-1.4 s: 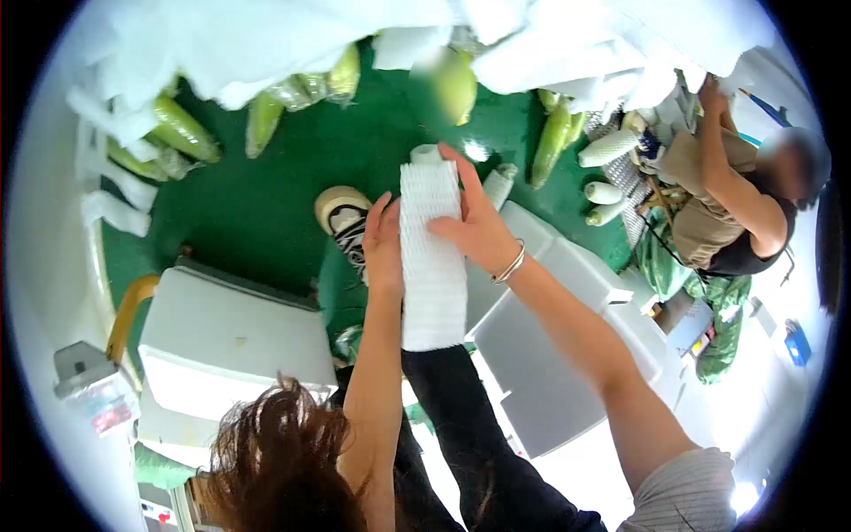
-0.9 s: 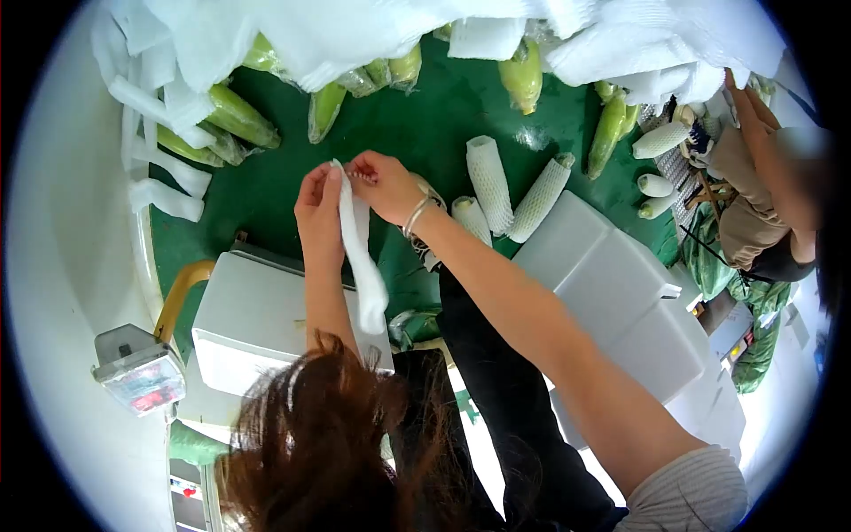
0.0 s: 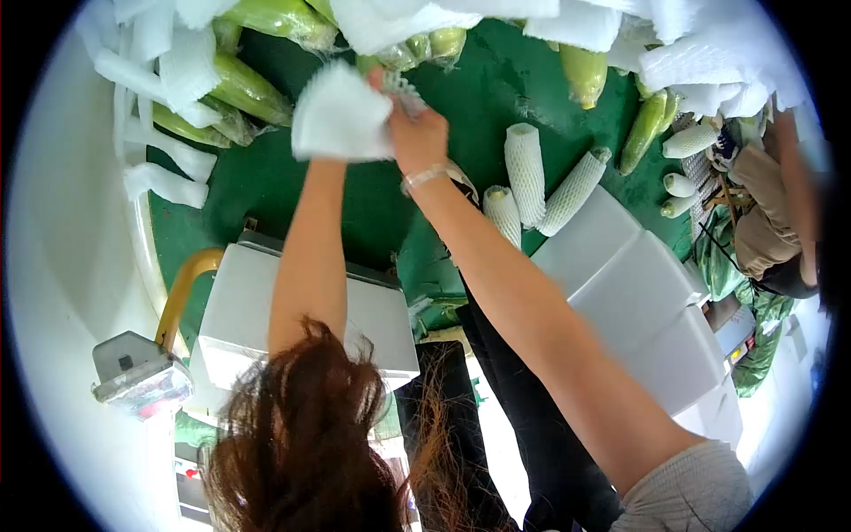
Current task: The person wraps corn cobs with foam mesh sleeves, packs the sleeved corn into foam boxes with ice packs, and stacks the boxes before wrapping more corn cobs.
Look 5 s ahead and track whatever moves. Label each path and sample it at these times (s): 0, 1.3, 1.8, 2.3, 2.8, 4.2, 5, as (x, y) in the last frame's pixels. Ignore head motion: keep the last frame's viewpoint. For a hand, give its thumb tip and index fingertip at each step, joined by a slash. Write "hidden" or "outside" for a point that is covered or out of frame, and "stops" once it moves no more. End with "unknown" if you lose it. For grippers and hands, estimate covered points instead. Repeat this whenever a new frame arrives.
white foam mesh sleeve: (346, 114) hidden hidden (505, 184) stops
white foam mesh sleeve: hidden hidden hidden hidden (427, 463) (458, 412) (422, 393)
left hand: (371, 104)/(350, 89) (529, 196)/(496, 170) (527, 224)/(499, 205) (469, 280)/(463, 269) unknown
right hand: (387, 102)/(391, 113) (464, 219)/(444, 181) (273, 278)/(198, 255) unknown

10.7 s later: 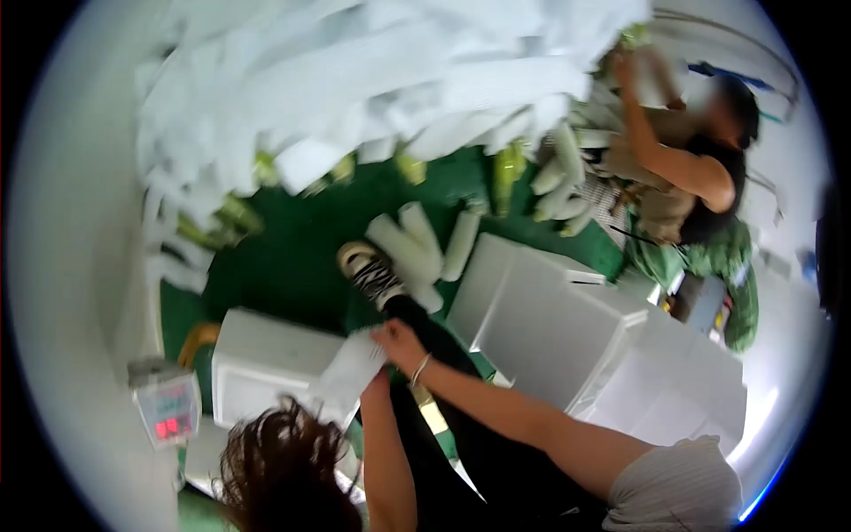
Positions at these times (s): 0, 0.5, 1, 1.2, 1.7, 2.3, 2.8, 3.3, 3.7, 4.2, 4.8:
white foam mesh sleeve: (400, 247) (400, 247) (400, 247) (400, 247) (400, 247) (400, 247) (421, 228) (298, 397) hidden hidden hidden
plastic-wrapped green corn cob: (400, 247) (400, 247) (400, 247) (400, 247) (400, 247) (400, 247) (421, 228) (298, 397) hidden hidden hidden
white foam mesh sleeve: (347, 376) (283, 218) (312, 285) (309, 292) (311, 203) (365, 269) (415, 243) (286, 442) (257, 396) hidden hidden
plastic-wrapped green corn cob: hidden hidden (305, 208) (321, 235) (310, 198) (366, 271) (415, 243) (286, 442) (257, 396) hidden hidden
corn cob in white mesh sleeve: (420, 234) (420, 234) (420, 234) (420, 234) (420, 234) (421, 232) (444, 237) (340, 425) (262, 379) hidden hidden
corn cob in white mesh sleeve: (420, 290) (420, 290) (420, 290) (420, 290) (420, 290) (420, 290) (420, 290) (420, 290) (420, 290) (420, 290) (415, 253)
left hand: (354, 344)/(360, 335) (268, 190)/(260, 189) (308, 226)/(324, 221) (313, 253)/(327, 244) (297, 214)/(296, 218) (366, 276)/(367, 271) (426, 259)/(417, 248) (355, 420)/(337, 395) (281, 404)/(272, 396) (375, 404)/(364, 393) (392, 327)/(375, 314)
right hand: (370, 332)/(378, 333) (283, 185)/(290, 169) (325, 228)/(330, 228) (324, 243)/(330, 242) (333, 210)/(334, 219) (399, 264)/(413, 239) (440, 252)/(435, 237) (361, 441)/(342, 391) (289, 405)/(278, 375) (449, 333)/(460, 319) (422, 292)/(433, 271)

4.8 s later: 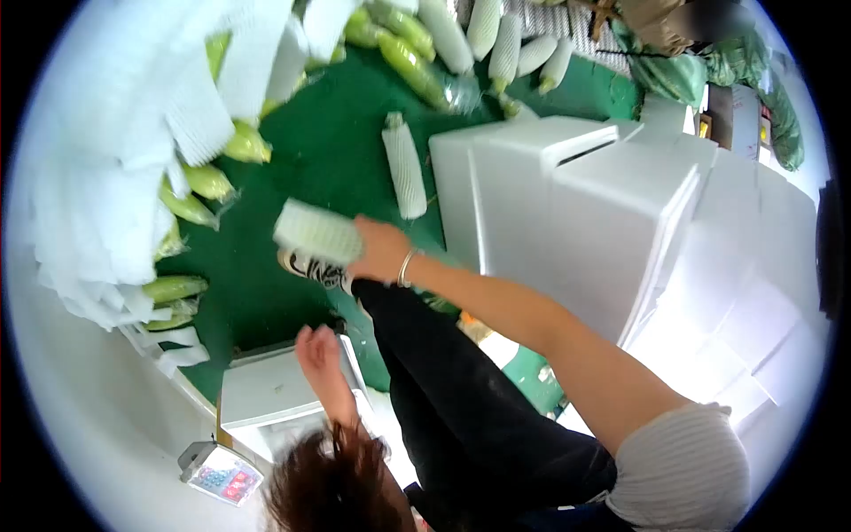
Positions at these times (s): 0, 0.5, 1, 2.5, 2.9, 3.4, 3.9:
corn cob in white mesh sleeve: (320, 233) (297, 206) (295, 153) (274, 126) stops
corn cob in white mesh sleeve: (519, 110) (519, 110) (513, 102) (636, 217) (629, 216) (634, 206) (632, 199)
left hand: (324, 342)/(308, 329) (315, 202)/(281, 195) (312, 163)/(279, 153) (596, 235)/(581, 219) (593, 234)/(577, 212) (597, 232)/(577, 205) (600, 233)/(575, 202)
right hand: (352, 274)/(358, 237) (556, 111)/(552, 91) (521, 120)/(509, 94) (555, 134)/(550, 92) (548, 135)/(548, 97) (550, 124)/(550, 93) (547, 122)/(548, 91)

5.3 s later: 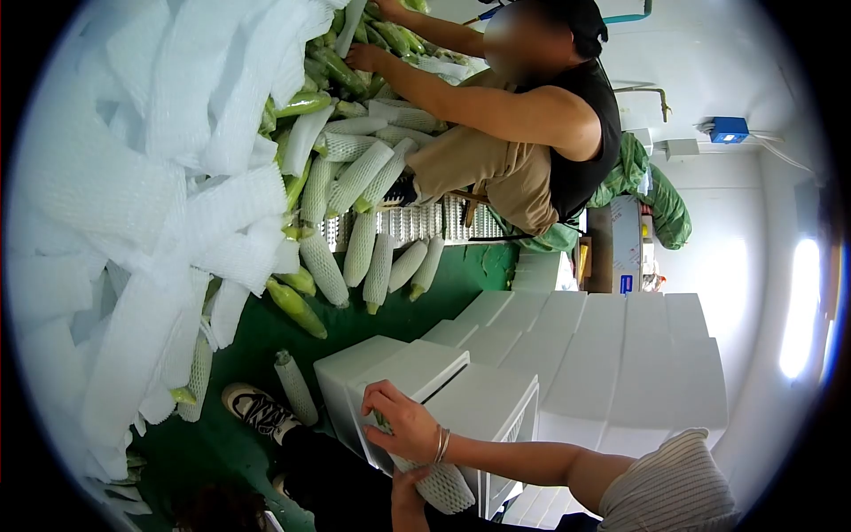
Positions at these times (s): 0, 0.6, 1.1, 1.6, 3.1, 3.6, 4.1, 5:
corn cob in white mesh sleeve: (197, 379) (197, 379) (197, 379) (209, 365) (283, 398) outside outside outside
corn cob in white mesh sleeve: (295, 388) (295, 388) (295, 388) (295, 388) (297, 389) (247, 499) hidden hidden
corn cob in white mesh sleeve: (427, 468) (419, 455) (375, 369) (361, 239) hidden hidden hidden hidden
corn cob in white mesh sleeve: (378, 271) (378, 271) (378, 271) (378, 271) (296, 375) (247, 501) outside outside
left hand: (423, 473)/(413, 443) (419, 467)/(412, 443) (393, 395)/(362, 368) (225, 381)/(200, 369) (291, 390)/(287, 382) (256, 530)/(242, 507) outside outside
right hand: (370, 430)/(370, 414) (371, 421)/(373, 376) (359, 366)/(374, 343) (345, 259)/(361, 244) (298, 393)/(299, 382) (276, 522)/(248, 487) outside outside

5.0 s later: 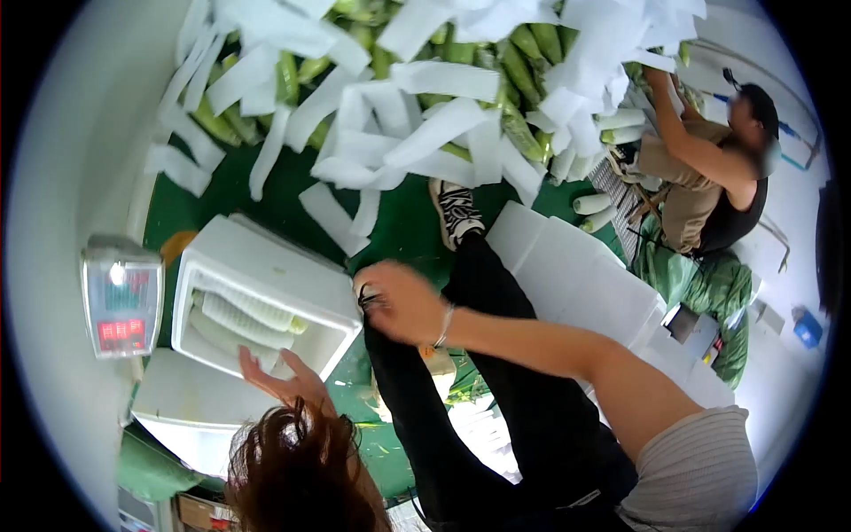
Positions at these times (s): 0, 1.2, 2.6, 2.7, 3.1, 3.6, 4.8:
corn cob in white mesh sleeve: hidden (575, 156) (556, 159) stops
corn cob in white mesh sleeve: (644, 128) (644, 128) (634, 132) (622, 134) stops
left hand: (283, 346)/(247, 343) (480, 271)/(476, 268) (451, 281)/(446, 280) (439, 294)/(435, 292) (452, 296)/(449, 296) (461, 294)/(460, 294) (435, 282)/(433, 282)
right hand: (381, 300)/(369, 276) (583, 136)/(590, 143) (616, 127)/(618, 149) (612, 126)/(614, 141) (597, 149)/(602, 145) (587, 133)/(588, 129) (622, 126)/(621, 115)

